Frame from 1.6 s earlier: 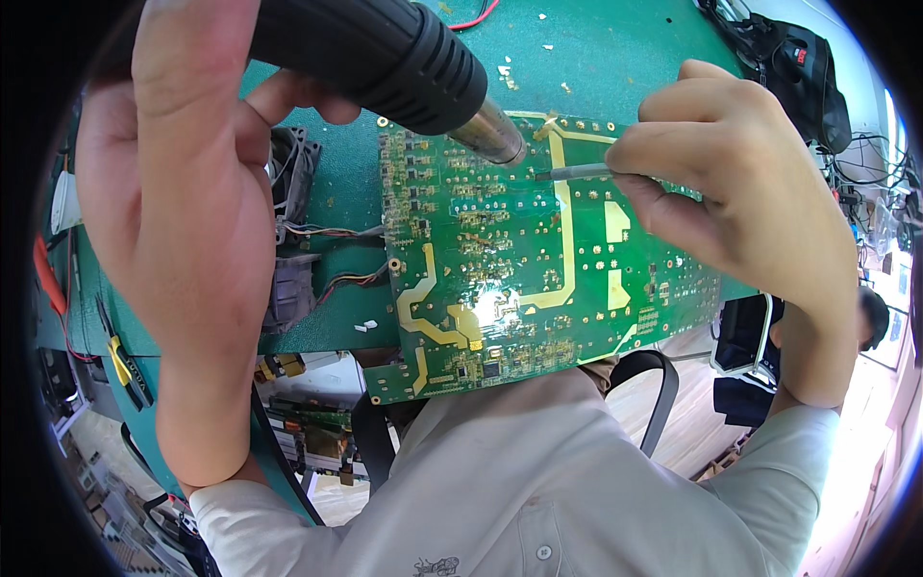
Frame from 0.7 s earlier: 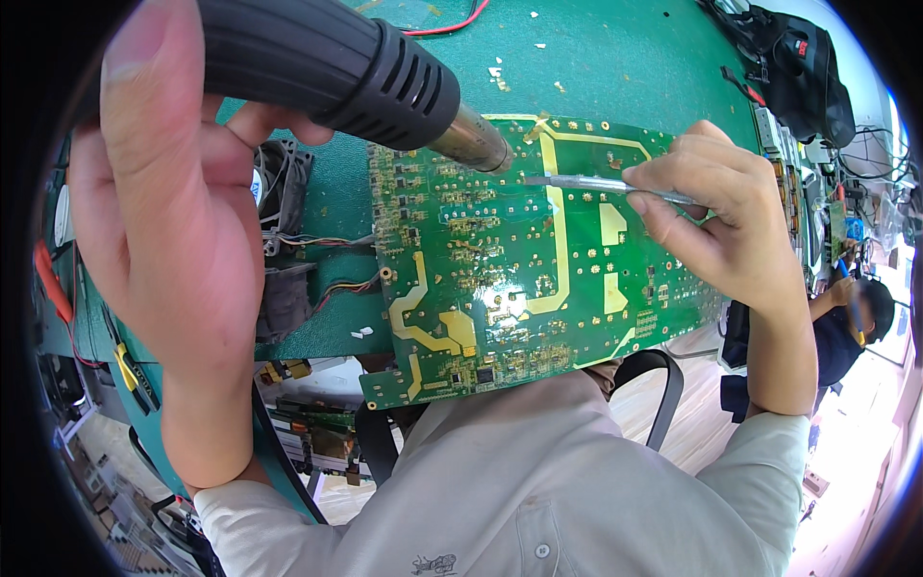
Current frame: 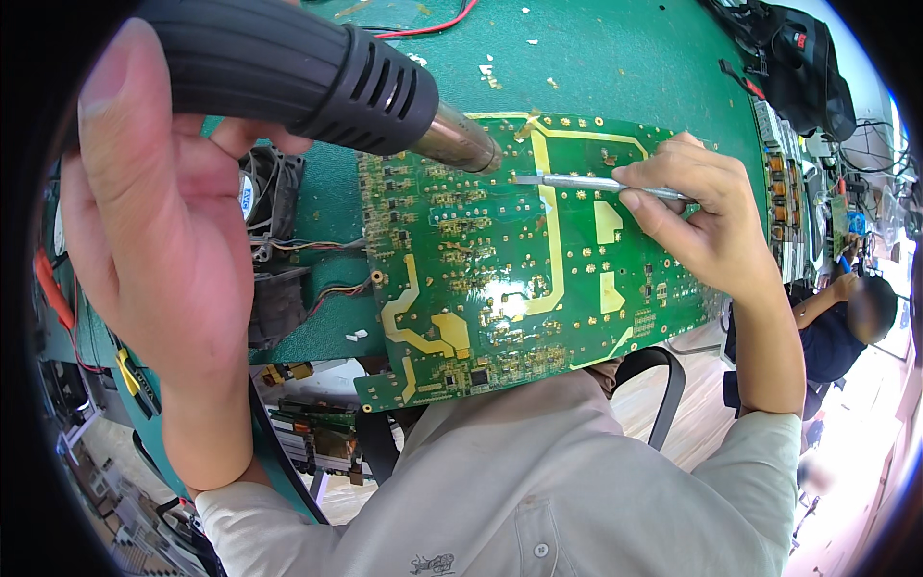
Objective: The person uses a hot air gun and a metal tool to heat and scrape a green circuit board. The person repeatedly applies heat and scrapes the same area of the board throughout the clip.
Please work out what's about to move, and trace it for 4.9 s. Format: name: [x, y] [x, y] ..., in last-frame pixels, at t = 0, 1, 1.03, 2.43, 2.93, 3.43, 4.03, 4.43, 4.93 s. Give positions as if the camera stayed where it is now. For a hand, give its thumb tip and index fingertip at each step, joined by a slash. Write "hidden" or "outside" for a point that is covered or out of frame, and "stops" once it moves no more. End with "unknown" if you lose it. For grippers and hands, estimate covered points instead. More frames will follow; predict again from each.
black hot air gun: [300, 72] [284, 77] [285, 76] hidden [317, 59] [312, 60] [303, 68] stops
silver metal scraping tool: [600, 185] [595, 169] [594, 168] [579, 166] [566, 170] [585, 169] [588, 165] [594, 161] [596, 171]
right hand: [629, 195]/[623, 179] [625, 176]/[620, 161] [625, 174]/[621, 160] [626, 175]/[609, 153] [616, 182]/[610, 173] [623, 182]/[612, 167] [627, 180]/[618, 161] [633, 177]/[627, 156] [630, 184]/[625, 166]

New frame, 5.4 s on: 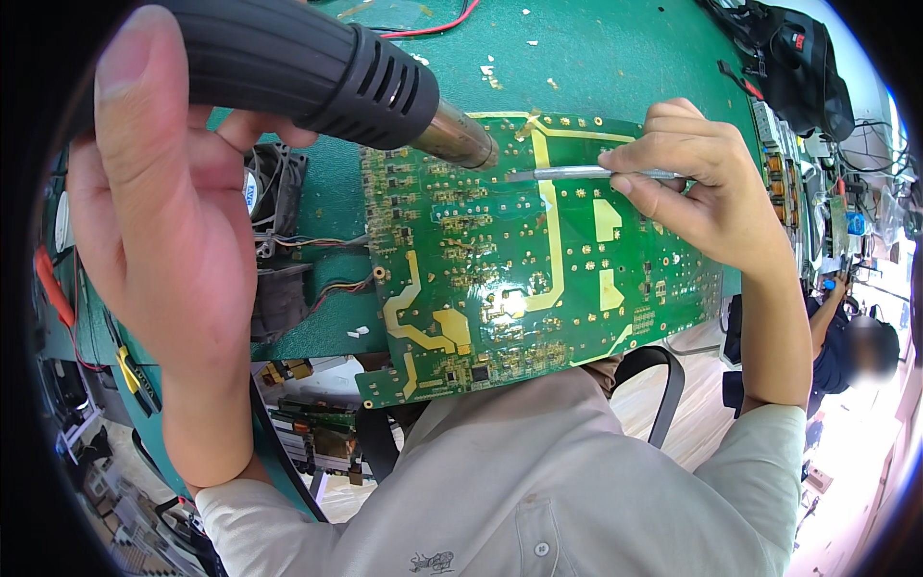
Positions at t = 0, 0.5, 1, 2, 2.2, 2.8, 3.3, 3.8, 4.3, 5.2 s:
black hot air gun: [303, 69] [301, 69] [300, 67] [292, 69] [295, 67] [296, 66] [288, 67] [319, 60] [329, 52] [305, 59]
silver metal scraping tool: [594, 172] [592, 175] [589, 177] [586, 170] [587, 171] [592, 167] [621, 153] [556, 153] [536, 164] [587, 162]
right hand: [624, 185]/[615, 165] [620, 187]/[612, 171] [615, 190]/[608, 173] [609, 178]/[604, 167] [610, 178]/[603, 166] [610, 171]/[605, 158] [647, 169]/[647, 147] [599, 168]/[593, 148] [574, 169]/[570, 153] [620, 177]/[620, 160]

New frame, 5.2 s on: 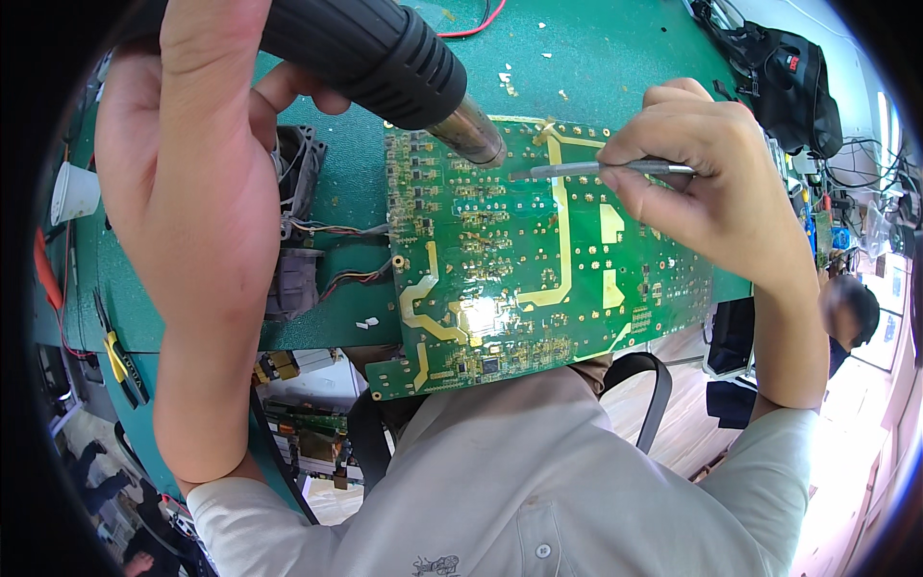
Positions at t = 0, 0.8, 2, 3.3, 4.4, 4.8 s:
black hot air gun: [350, 43] [354, 43] [343, 45] [330, 46] [315, 49] [317, 50]
silver metal scraping tool: [598, 169] [597, 177] [588, 181] [583, 182] [578, 174] [575, 173]
right hand: [627, 183]/[628, 168] [623, 190]/[619, 173] [607, 195]/[605, 181] [603, 192]/[599, 178] stops

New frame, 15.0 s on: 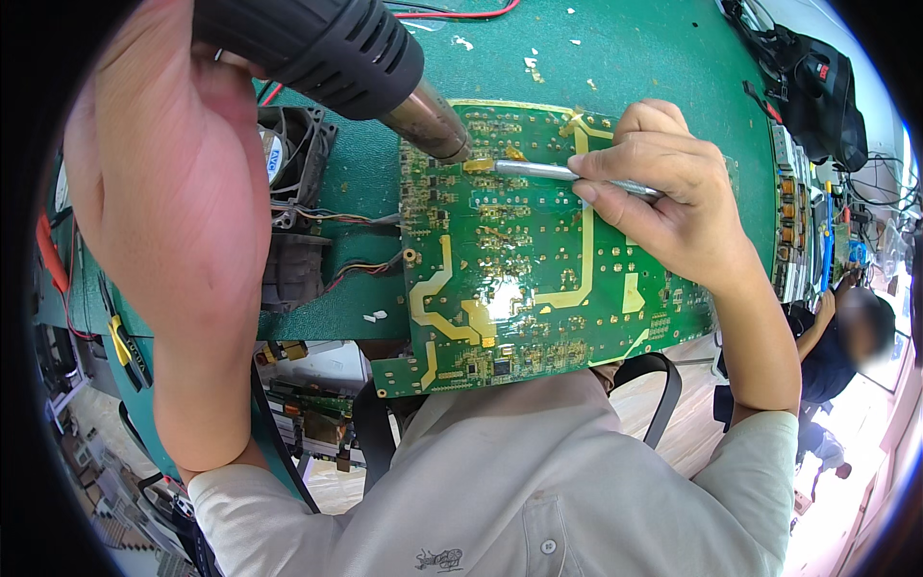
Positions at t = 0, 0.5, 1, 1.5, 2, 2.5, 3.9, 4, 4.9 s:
black hot air gun: hidden hidden [294, 19] [285, 27] [274, 29] [252, 25] [248, 24] [247, 23] [225, 44]
silver metal scraping tool: [562, 173] [563, 173] [619, 137] [617, 174] [647, 160] [634, 132] [659, 217] [668, 193] [764, 258]
right hand: [585, 191]/[587, 177] [584, 188]/[585, 171] [639, 145]/[643, 144] [634, 173]/[642, 166] [659, 159]/[665, 158] [632, 140]/[638, 133] [678, 208]/[681, 202] [684, 198]/[686, 195] [768, 285]/[767, 271]

